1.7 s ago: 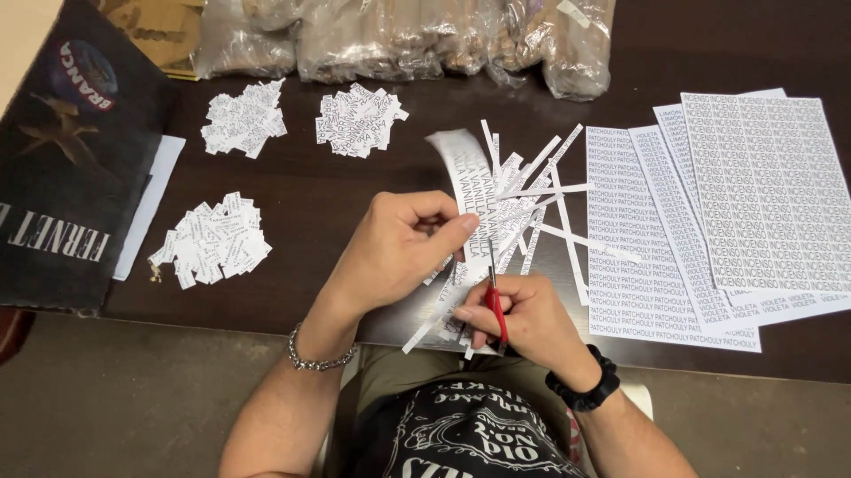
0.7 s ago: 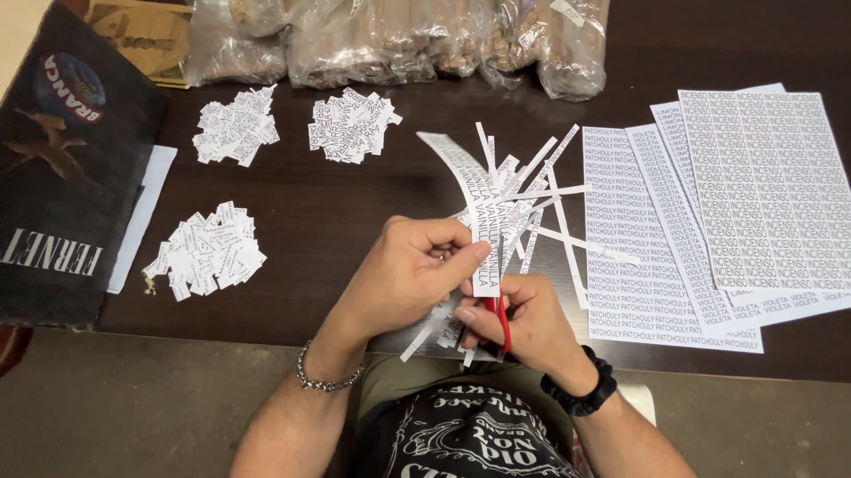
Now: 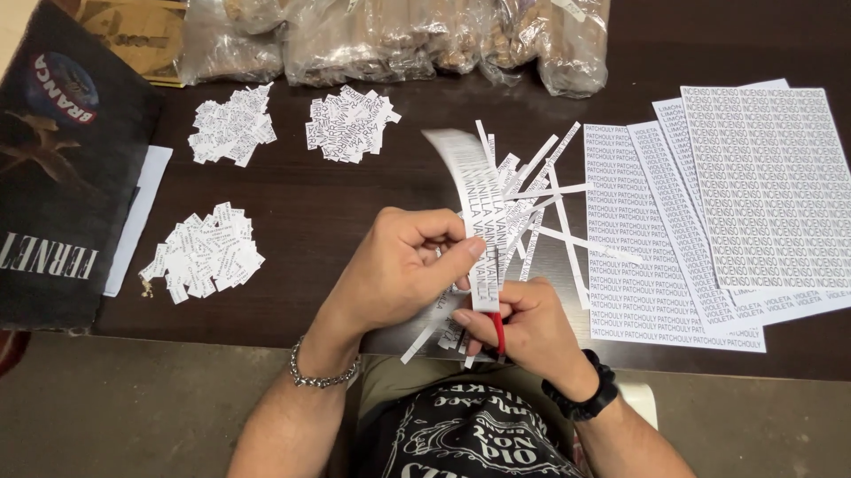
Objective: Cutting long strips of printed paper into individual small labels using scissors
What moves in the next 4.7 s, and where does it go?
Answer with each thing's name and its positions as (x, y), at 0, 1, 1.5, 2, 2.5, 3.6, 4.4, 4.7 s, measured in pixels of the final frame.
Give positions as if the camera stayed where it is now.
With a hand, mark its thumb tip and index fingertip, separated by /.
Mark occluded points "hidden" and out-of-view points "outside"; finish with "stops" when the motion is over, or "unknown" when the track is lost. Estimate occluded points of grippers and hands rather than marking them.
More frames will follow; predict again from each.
wide VAINILLA paper strip: (481, 215) (495, 226) (501, 235) (507, 244) (496, 257) (492, 284) (488, 310) (489, 307)
left hand: (478, 249)/(472, 268) (487, 276)/(476, 297) (491, 248)/(483, 269) (496, 258)/(488, 279) (488, 239)/(479, 253) (491, 244)/(476, 255) (482, 249)/(467, 271) (485, 256)/(471, 278)
right hand: (451, 319)/(462, 330) (456, 316)/(464, 321) (460, 315)/(472, 324) (468, 312)/(479, 321) (464, 317)/(478, 330) (462, 308)/(473, 319) (460, 306)/(473, 313) (465, 298)/(473, 305)

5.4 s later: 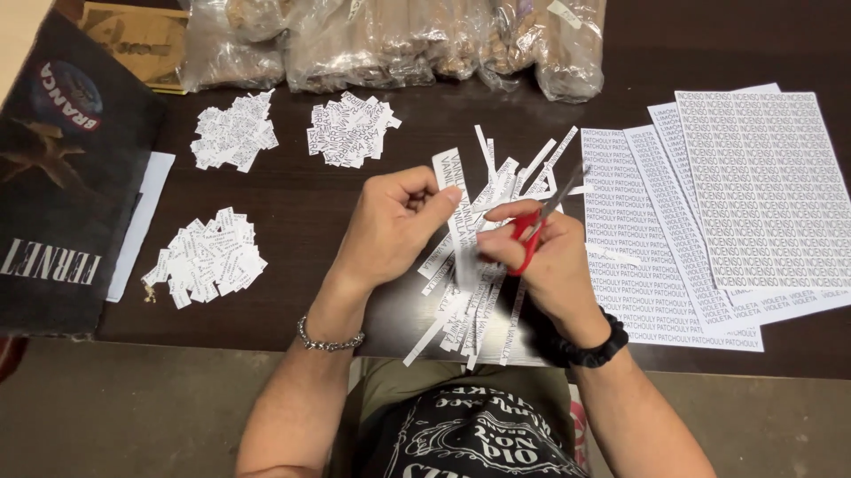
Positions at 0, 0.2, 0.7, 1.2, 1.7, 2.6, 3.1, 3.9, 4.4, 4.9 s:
red-handled scissors: (539, 226) (542, 226) (492, 309) (482, 305) (485, 309) (489, 306) (495, 309) stops
wide VAINILLA paper strip: (461, 228) (473, 225) (426, 158) (456, 187) (457, 188) (466, 207) (475, 217) (481, 231) (478, 215) (481, 221)
left hand: (455, 193)/(446, 215) (474, 229)/(463, 231) (441, 206)/(433, 217) (459, 226)/(460, 237) (461, 230)/(463, 241) (466, 241)/(467, 255) (476, 252)/(477, 266) (483, 263)/(484, 279) (473, 250)/(476, 265) (478, 254)/(481, 271)
right hand: (478, 238)/(489, 214) (477, 237)/(494, 213) (461, 353)/(456, 315) (452, 340)/(449, 317) (449, 337)/(452, 337) (453, 330)/(455, 333) (455, 333)/(458, 335) (456, 319)/(461, 326) stops

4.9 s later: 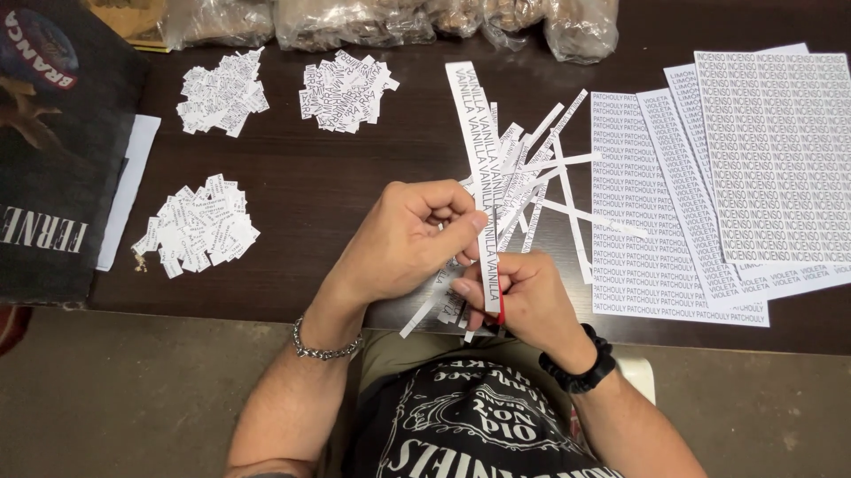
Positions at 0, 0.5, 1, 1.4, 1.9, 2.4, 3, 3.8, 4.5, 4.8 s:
red-handled scissors: (500, 279) (501, 277) (501, 274) (498, 272) (503, 272) (504, 268) (507, 265) (507, 264) (504, 262) (508, 251)
wide VAINILLA paper strip: (483, 186) (488, 200) (488, 213) (487, 211) (495, 227) (495, 246) (499, 257) (497, 272) (495, 272) (495, 279)
left hand: (479, 220)/(481, 239) (482, 230)/(482, 243) (481, 217)/(475, 243) (480, 217)/(474, 243) (492, 224)/(477, 241) (486, 202)/(472, 232) (496, 216)/(484, 241) (494, 199)/(479, 233) (494, 212)/(480, 242) (489, 217)/(476, 247)
right hand: (454, 288)/(460, 297) (454, 285)/(460, 297) (451, 287)/(459, 297) (453, 284)/(460, 298) (457, 280)/(463, 292) (456, 283)/(461, 290) (458, 274)/(464, 284) (458, 278)/(461, 281) (458, 272)/(463, 284) (457, 265)/(464, 271)

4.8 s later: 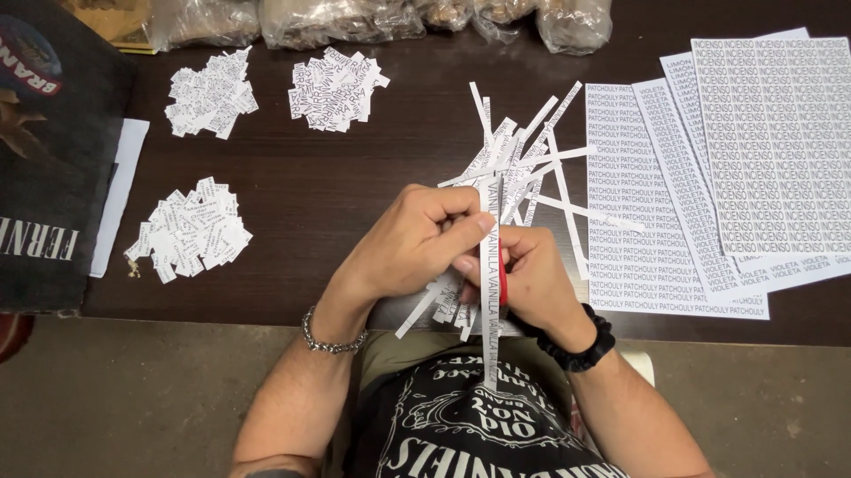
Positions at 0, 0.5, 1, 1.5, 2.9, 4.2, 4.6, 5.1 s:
red-handled scissors: (503, 250) (618, 211) (702, 297) (724, 364) (669, 333) (570, 398) (523, 341) (452, 272)
wide VAINILLA paper strip: (489, 279) (430, 187) (465, 208) hidden hidden hidden hidden hidden
pile of long paper strips: (508, 187) (508, 187) (508, 187) (494, 190) (460, 180) stops
left hand: (481, 216)/(469, 247) (409, 162)/(419, 187) (474, 163)/(462, 185) (496, 237)/(516, 214) (565, 334)/(596, 287) (458, 376)/(465, 370) (399, 304)/(392, 282) (354, 278)/(366, 291)
right hand: (451, 265)/(459, 271) (582, 207)/(559, 203) (656, 295)/(630, 291) (684, 359)/(660, 341) (605, 362)/(626, 291) (520, 399)/(529, 366) (464, 366)/(471, 309) (399, 313)/(404, 237)

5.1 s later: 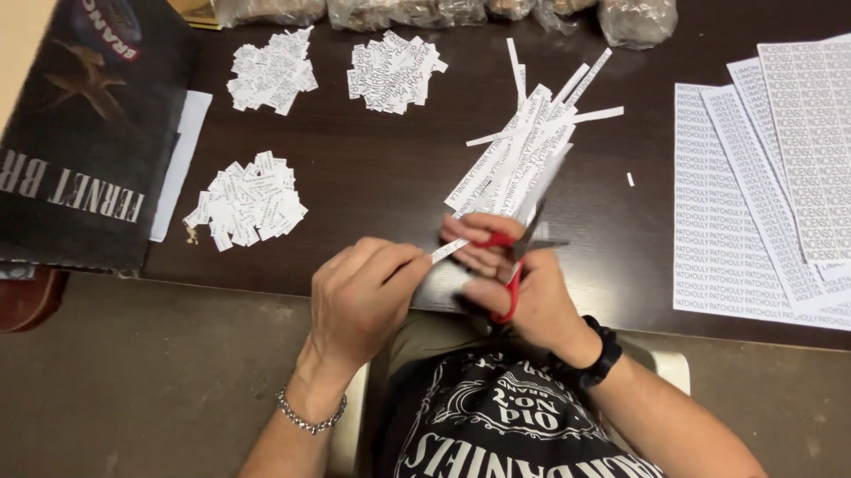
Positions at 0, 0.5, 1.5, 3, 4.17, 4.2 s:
red-handled scissors: (515, 255) (638, 168) (479, 157) (526, 122) (426, 244) (420, 250)
narrow VAINILLA paper strip: (499, 226) (457, 249) (446, 256) (440, 208) (328, 209) (331, 215)
left hand: (418, 255)/(427, 268) (336, 275)/(350, 284) (441, 255)/(440, 245) (441, 315)/(450, 283) (354, 193)/(367, 193) (357, 195)/(369, 195)
right hand: (460, 292)/(465, 219) (560, 174)/(590, 130) (409, 182)/(423, 156) (461, 130)/(469, 112) (397, 289)/(391, 256) (395, 299)/(387, 265)

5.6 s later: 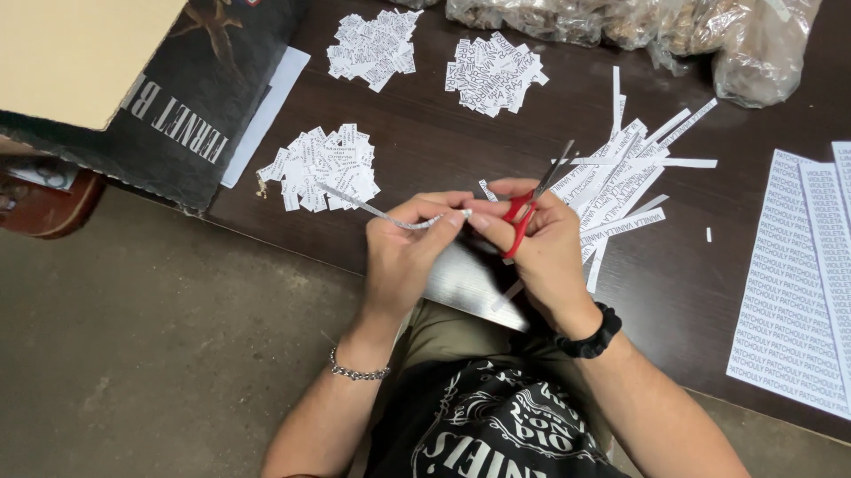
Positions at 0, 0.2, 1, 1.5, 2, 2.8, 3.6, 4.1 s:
red-handled scissors: (532, 203) (541, 202) (469, 265) (472, 256) (497, 242) (473, 267) (503, 243) (519, 244)
narrow VAINILLA paper strip: (412, 224) (420, 223) (404, 206) (422, 219) (397, 217) (442, 204) (425, 215) (445, 197)
left hand: (461, 213)/(462, 223) (458, 215)/(460, 222) (421, 198)/(432, 206) (446, 207)/(451, 216) (444, 202)/(447, 211) (442, 203)/(448, 209) (451, 207)/(454, 211) (430, 204)/(438, 206)
right hand: (471, 219)/(488, 187) (480, 216)/(500, 188) (435, 302)/(433, 280) (438, 282)/(437, 276) (450, 246)/(456, 235) (440, 300)/(438, 274) (456, 247)/(459, 234) (477, 240)/(477, 228)

